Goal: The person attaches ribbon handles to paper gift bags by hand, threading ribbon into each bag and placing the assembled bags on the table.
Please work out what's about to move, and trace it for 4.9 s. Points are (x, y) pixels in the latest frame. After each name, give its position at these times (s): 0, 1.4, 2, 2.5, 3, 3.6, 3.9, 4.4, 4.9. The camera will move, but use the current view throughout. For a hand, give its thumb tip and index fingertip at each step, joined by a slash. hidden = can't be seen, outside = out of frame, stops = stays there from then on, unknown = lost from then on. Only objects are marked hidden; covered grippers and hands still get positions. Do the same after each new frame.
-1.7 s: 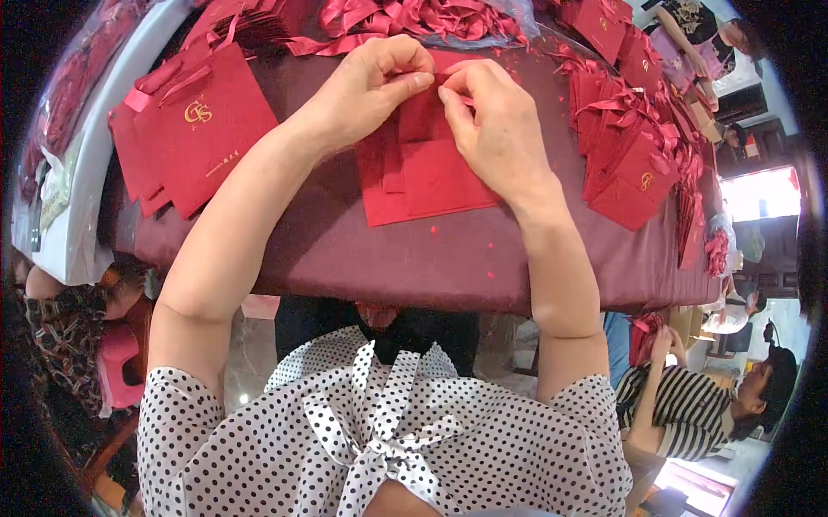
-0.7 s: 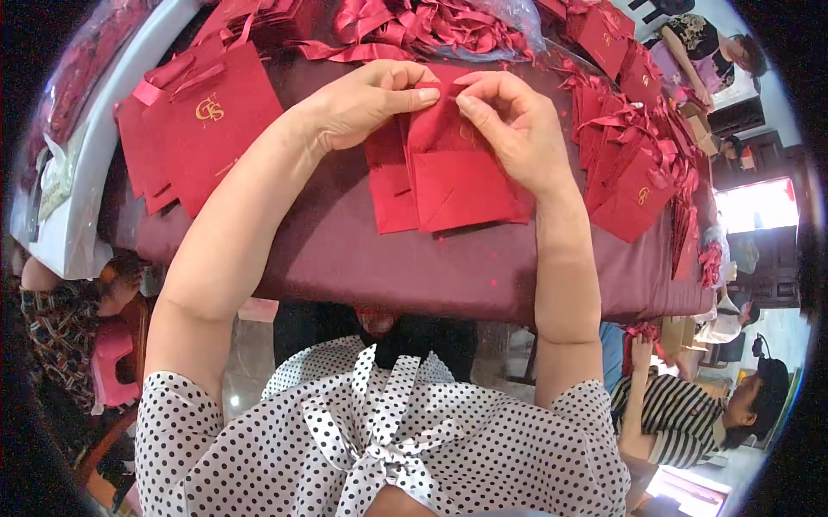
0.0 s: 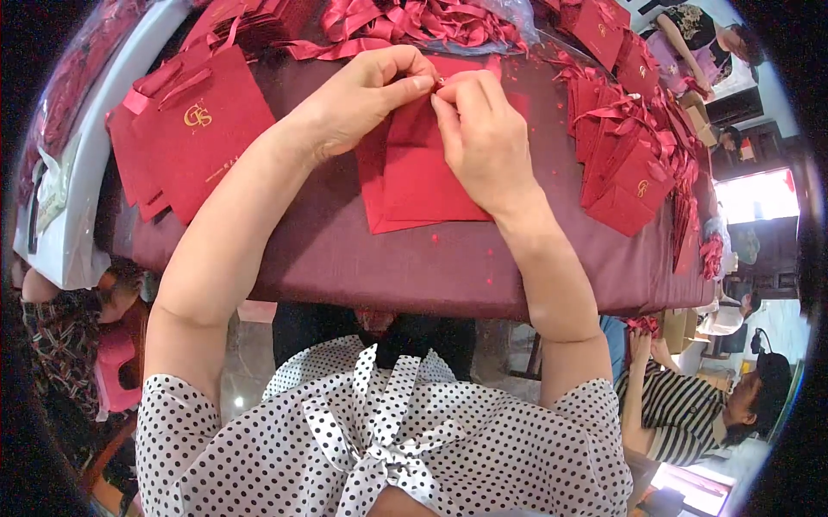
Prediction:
red paper gift bag with gold logo: (437, 155) (461, 158) (460, 166) (458, 176) (456, 178) (454, 167) outside (482, 70) (470, 78)
red satin ribbon: hidden hidden hidden hidden (455, 61) (453, 86) outside (483, 100) (466, 63)
left hand: (434, 79)/(435, 86) (438, 94)/(446, 88) (433, 100)/(434, 92) (421, 100)/(424, 95) (416, 144)/(416, 123) (421, 59)/(411, 60) outside (448, 103)/(421, 111) (388, 30)/outside
right hand: (439, 99)/(452, 96) (469, 92)/(473, 89) (456, 98)/(464, 98) (442, 114)/(457, 106) (441, 155)/(450, 135) (456, 172)/(475, 144) (489, 181)/(547, 108) (462, 96)/(503, 35) (514, 74)/(538, 60)

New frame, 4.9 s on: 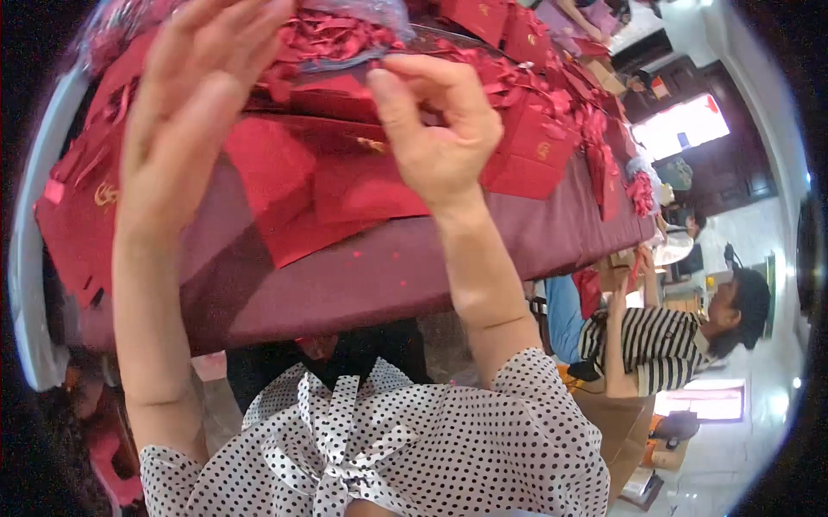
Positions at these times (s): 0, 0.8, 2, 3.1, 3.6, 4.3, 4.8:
red paper gift bag with gold logo: (317, 101) (257, 71) (308, 180) (304, 187) (305, 187) (303, 199) (307, 196)
red satin ribbon: hidden hidden (453, 109) hidden hidden (421, 146) (368, 124)
left hand: (220, 89)/outside (127, 38)/(135, 26) (286, 123)/(279, 121) (289, 111)/(296, 112) (299, 110)/(301, 120) (298, 115)/(288, 109) (308, 118)/(304, 113)
right hand: (369, 81)/(390, 61) (404, 56)/(407, 57) (499, 47)/(503, 56) (340, 97)/(330, 109) (326, 113)/(326, 111) (322, 125)/(328, 123) (323, 121)/(326, 116)

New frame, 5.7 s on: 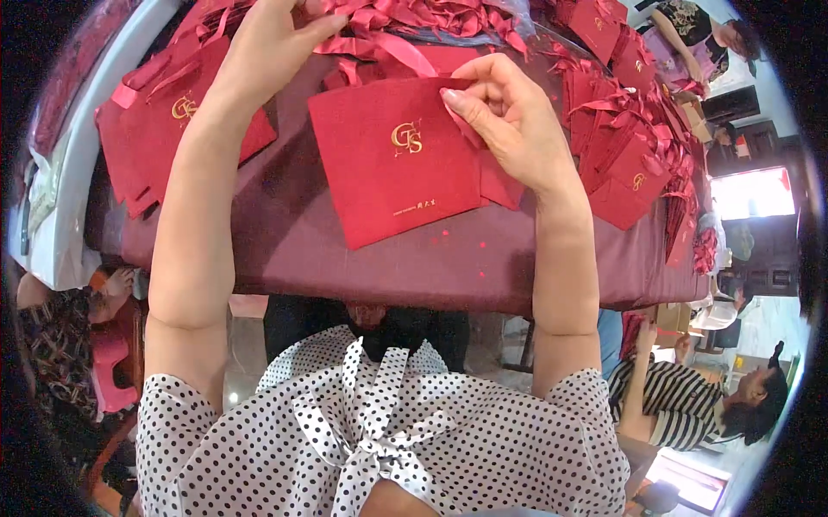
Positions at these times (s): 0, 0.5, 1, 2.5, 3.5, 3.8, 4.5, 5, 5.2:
red paper gift bag with gold logo: (399, 158) (398, 130) (413, 120) (422, 147) (415, 141) (426, 136) (418, 144) (405, 139) (405, 136)
red satin ribbon: (401, 54) (488, 82) (546, 65) hidden hidden hidden hidden (442, 51) (441, 50)
left hand: (347, 7)/(337, 1) (367, 69)/(338, 62) (383, 63)/(344, 56) (396, 75)/(380, 70) (399, 55)/(387, 64) (407, 41)/(416, 57) (413, 56)/(409, 73) (421, 63)/(413, 70) (413, 56)/(404, 56)
right hand: (451, 94)/(458, 79) (538, 109)/(544, 89) (681, 143)/(665, 82) (419, 71)/(432, 63) (421, 71)/(429, 64) (443, 79)/(449, 73) (438, 91)/(441, 86) (425, 91)/(433, 85) (426, 82)/(436, 79)

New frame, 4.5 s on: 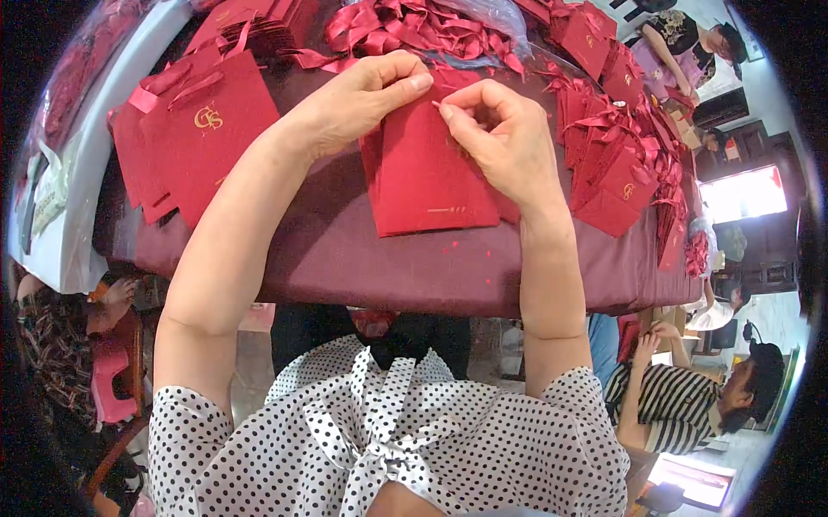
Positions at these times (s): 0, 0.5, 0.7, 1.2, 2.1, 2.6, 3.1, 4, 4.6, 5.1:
red paper gift bag with gold logo: (432, 162) (421, 157) (421, 154) (433, 160) (432, 167) (440, 176) (462, 179) (459, 173) (444, 175) (427, 198)
red satin ribbon: hidden (455, 77) (455, 76) (442, 79) (429, 77) (441, 84) (454, 92) (447, 93) stops
left hand: (429, 81)/(423, 96) (436, 88)/(427, 93) (429, 81)/(419, 79) (422, 85)/(418, 96) (402, 88)/(391, 88) (423, 82)/(423, 98) (444, 101)/(440, 120) (437, 96)/(434, 106) (432, 99)/(418, 105) (403, 129)/(398, 128)
right hand: (451, 114)/(453, 109) (440, 113)/(447, 108) (441, 106)/(450, 102) (442, 108)/(448, 105) (427, 106)/(434, 104) (438, 103)/(445, 100) (470, 89)/(471, 88) (455, 119)/(459, 116) (428, 117)/(445, 97) (410, 152)/(429, 134)

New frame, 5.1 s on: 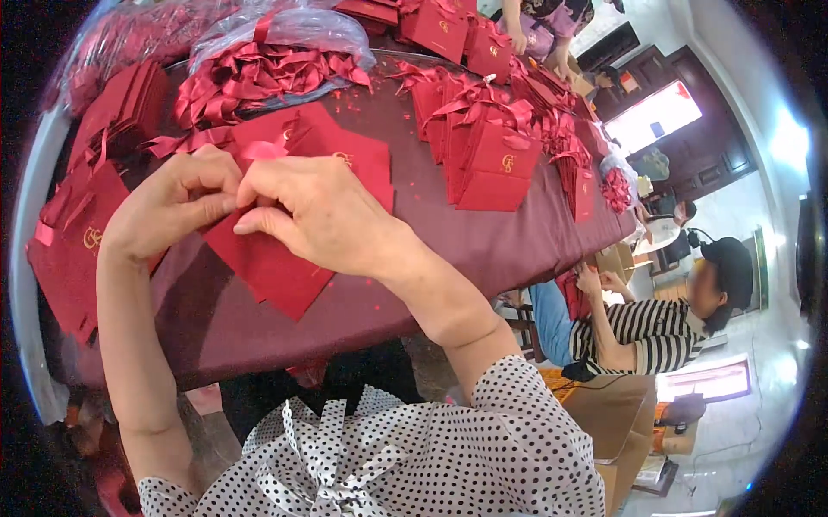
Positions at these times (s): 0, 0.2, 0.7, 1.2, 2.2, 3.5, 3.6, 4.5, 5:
red paper gift bag with gold logo: (278, 258) (269, 265) (247, 243) (256, 162) (278, 184) (121, 230) (125, 228) (113, 240) (113, 240)
red paper gift bag with gold logo: (360, 165) (360, 165) (360, 165) (360, 165) (360, 165) (318, 173) (327, 175) (305, 229) (287, 233)
red satin ribbon: hidden hidden (286, 134) (215, 103) hidden hidden hidden hidden hidden
red satin ribbon: (263, 151) (248, 158) (232, 196) (210, 149) (264, 129) (74, 201) (70, 198) (84, 211) (84, 211)
red satin ribbon: hidden hidden hidden hidden hidden hidden hidden (300, 74) (402, 64)
left hand: (238, 200)/(237, 199) (247, 225)/(231, 213) (234, 146)/(229, 164) (142, 105)/(162, 95) (228, 133)/(227, 112) (149, 251)/(120, 211) (161, 244)/(137, 206) (304, 197)/(289, 167) (280, 175)/(263, 170)
right hand: (246, 223)/(257, 199) (259, 230)/(263, 197) (282, 254)/(300, 212) (255, 254)/(278, 191) (299, 117)/(336, 89) (322, 186)/(337, 111) (323, 195)/(333, 118) (316, 82)/(301, 78) (445, 62)/(441, 61)

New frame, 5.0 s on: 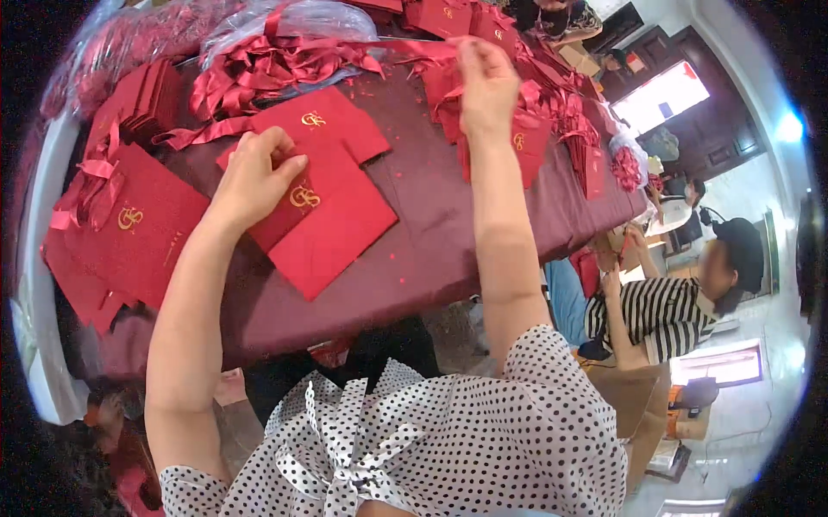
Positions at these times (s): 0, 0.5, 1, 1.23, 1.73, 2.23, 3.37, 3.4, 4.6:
red paper gift bag with gold logo: (310, 213) (324, 209) (328, 209) (325, 213) (323, 210) (319, 216) (329, 216) (328, 216) (330, 199)
red satin ribbon: (414, 49) (327, 137) (334, 126) (327, 125) (323, 130) (378, 116) (381, 115) (381, 115) (312, 124)
left hand: (301, 159)/(283, 155) (301, 152)/(301, 149) (303, 150)/(307, 143) (302, 151)/(310, 143) (307, 150)/(305, 145) (303, 154)/(293, 143) (303, 157)/(298, 145) (304, 157)/(300, 145) (288, 162)/(274, 148)
right hand: (455, 46)/(450, 45) (334, 139)/(333, 128) (335, 129)/(337, 124) (330, 130)/(332, 124) (329, 134)/(332, 127) (327, 150)/(332, 144) (321, 152)/(327, 136) (322, 154)/(327, 138) (335, 144)/(343, 112)

